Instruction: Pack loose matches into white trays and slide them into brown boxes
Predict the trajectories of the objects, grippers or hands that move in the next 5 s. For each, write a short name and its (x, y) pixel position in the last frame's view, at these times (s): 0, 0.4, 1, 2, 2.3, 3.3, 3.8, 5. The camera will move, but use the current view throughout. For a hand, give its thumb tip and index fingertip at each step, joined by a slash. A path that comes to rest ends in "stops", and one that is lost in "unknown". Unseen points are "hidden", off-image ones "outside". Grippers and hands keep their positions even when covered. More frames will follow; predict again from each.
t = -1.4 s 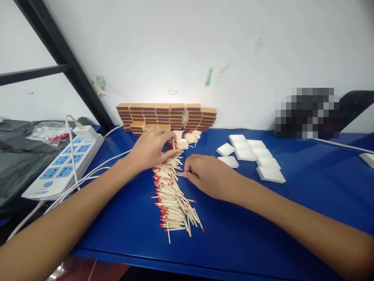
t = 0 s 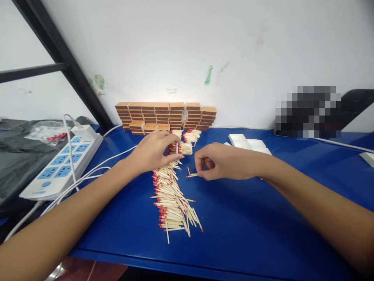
small bunch of red-tipped matches: (193, 176) (193, 178) (188, 141) hidden hidden hidden hidden hidden
right hand: (203, 175)/(204, 176) (202, 176)/(197, 178) (190, 144)/(191, 145) (189, 173)/(189, 170) (189, 180)/(190, 182) (191, 179)/(195, 178) (179, 174)/(180, 177) (194, 146)/(194, 148)

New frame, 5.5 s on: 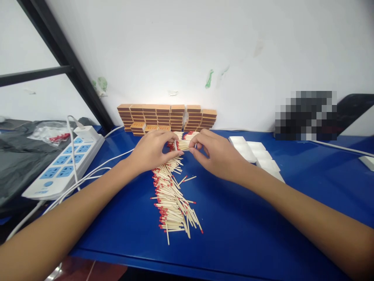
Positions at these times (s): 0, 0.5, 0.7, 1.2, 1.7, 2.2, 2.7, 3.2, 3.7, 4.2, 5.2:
white matchbox tray: (183, 145) (183, 147) (183, 146) (182, 146) (182, 146) (186, 150) (189, 152) (184, 146) stops
red-tipped match: (189, 179) (189, 179) (189, 179) (189, 179) (192, 182) (189, 153) hidden hidden hidden hidden hidden
red-tipped match: (182, 181) (181, 183) (183, 170) (186, 172) (191, 179) (189, 153) hidden hidden hidden hidden hidden
small bunch of red-tipped matches: hidden hidden hidden hidden hidden hidden hidden hidden (178, 179) (184, 171) (183, 159)
left hand: (183, 154)/(178, 141) (182, 154)/(178, 142) (180, 153)/(178, 142) (181, 154)/(177, 141) (182, 154)/(177, 142) (186, 159)/(181, 147) (189, 163)/(185, 149) (182, 154)/(179, 143) stops
right hand: (194, 149)/(192, 150) (186, 183)/(185, 186) (186, 169)/(186, 172) (188, 168)/(186, 170) (194, 184)/(195, 181) (193, 153)/(194, 154) (193, 148)/(192, 150) (178, 182)/(180, 180) (186, 178)/(186, 180) (190, 169)/(190, 173) (188, 158)/(188, 160)

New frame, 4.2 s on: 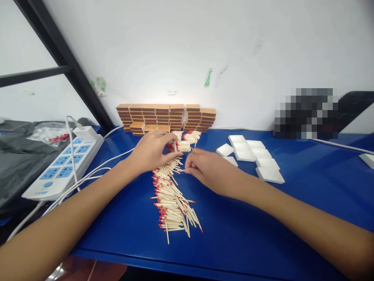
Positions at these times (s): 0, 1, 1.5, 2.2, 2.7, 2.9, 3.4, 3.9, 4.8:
white matchbox tray: (182, 146) (182, 145) (182, 145) (185, 149) (187, 150) (188, 152) (183, 144) (187, 149) (204, 174)
small bunch of red-tipped matches: (183, 170) (182, 158) (180, 167) (189, 146) hidden hidden hidden hidden hidden
left hand: (181, 154)/(177, 142) (181, 153)/(177, 142) (180, 152)/(176, 141) (185, 158)/(181, 144) (187, 160)/(182, 146) (188, 161)/(184, 146) (182, 152)/(178, 141) (188, 159)/(183, 146) (199, 180)/(199, 165)
right hand: (189, 168)/(190, 172) (187, 157)/(187, 159) (184, 168)/(184, 171) (196, 146)/(196, 148) (194, 146)/(193, 147) (195, 147)/(192, 149) (191, 157)/(190, 159) (195, 149)/(195, 151) (216, 169)/(210, 168)

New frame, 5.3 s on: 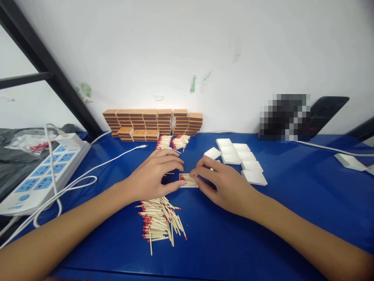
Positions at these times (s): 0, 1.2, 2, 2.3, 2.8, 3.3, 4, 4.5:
white matchbox tray: (188, 180) (189, 180) (189, 181) (189, 181) (188, 179) (185, 178) (177, 164) (175, 153)
brown matchbox sleeve: (196, 116) (196, 116) (196, 116) (196, 116) (196, 116) (195, 116) (197, 118) (204, 143)
left hand: (183, 182)/(185, 172) (185, 187)/(188, 175) (185, 187)/(189, 180) (186, 187)/(187, 179) (185, 188)/(187, 175) (183, 188)/(180, 174) (176, 174)/(174, 161) (173, 164)/(170, 150)
right hand: (198, 178)/(190, 177) (203, 181)/(189, 182) (202, 181)/(189, 183) (203, 181)/(191, 182) (204, 169)/(194, 169) (194, 121)/(196, 112) (192, 123)/(194, 117) (197, 152)/(198, 139)

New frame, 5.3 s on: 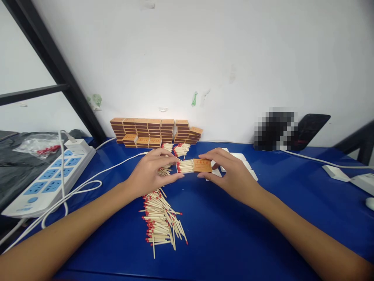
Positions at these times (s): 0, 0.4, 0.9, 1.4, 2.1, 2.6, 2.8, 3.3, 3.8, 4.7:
brown matchbox sleeve: (203, 165) (200, 168) (189, 182) (187, 171) (131, 137) (143, 137) stops
white matchbox tray: (214, 173) (214, 173) (214, 173) (214, 173) (214, 173) (214, 173) (214, 173) (213, 174) (184, 176) (178, 168)
left hand: (182, 176)/(181, 162) (183, 181)/(182, 164) (186, 204)/(184, 174) (181, 178)/(181, 163) (138, 141)/(135, 137) (144, 140)/(144, 138) (154, 147)/(154, 142) (168, 162)/(168, 158) (183, 187)/(182, 171) (178, 177)/(176, 162)
right hand: (200, 174)/(197, 158) (199, 177)/(196, 163) (194, 191)/(184, 176) (195, 183)/(189, 166) (206, 167)/(202, 164) (224, 150)/(220, 151) (234, 146)/(230, 148) (221, 177)/(222, 181) (192, 183)/(191, 185) (173, 241)/(181, 230)

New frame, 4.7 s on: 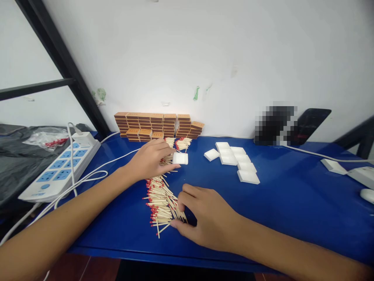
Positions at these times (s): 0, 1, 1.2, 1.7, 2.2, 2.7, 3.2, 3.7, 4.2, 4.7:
white matchbox tray: (180, 158) (180, 159) (180, 159) (180, 160) (181, 161) (182, 162) (189, 169) (182, 158) stops
small bunch of red-tipped matches: hidden (180, 200) (181, 201) (184, 200) (183, 201) (188, 175) (189, 174) hidden hidden hidden
red-tipped match: hidden hidden hidden hidden hidden (194, 188) (194, 188) (196, 189) (199, 195) (188, 197)
left hand: (180, 167)/(178, 154) (179, 168)/(177, 153) (179, 168)/(178, 154) (180, 169)/(178, 155) (179, 169)/(178, 155) (181, 171)/(180, 157) (188, 181)/(187, 163) (180, 168)/(178, 154) stops
right hand: (175, 223)/(183, 213) (189, 199)/(189, 202) (191, 201)/(192, 204) (192, 199)/(193, 202) (192, 200)/(194, 203) (195, 176)/(197, 178) (196, 171)/(197, 174) (200, 181)/(191, 186) (205, 189)/(206, 194) (194, 196)/(192, 197)

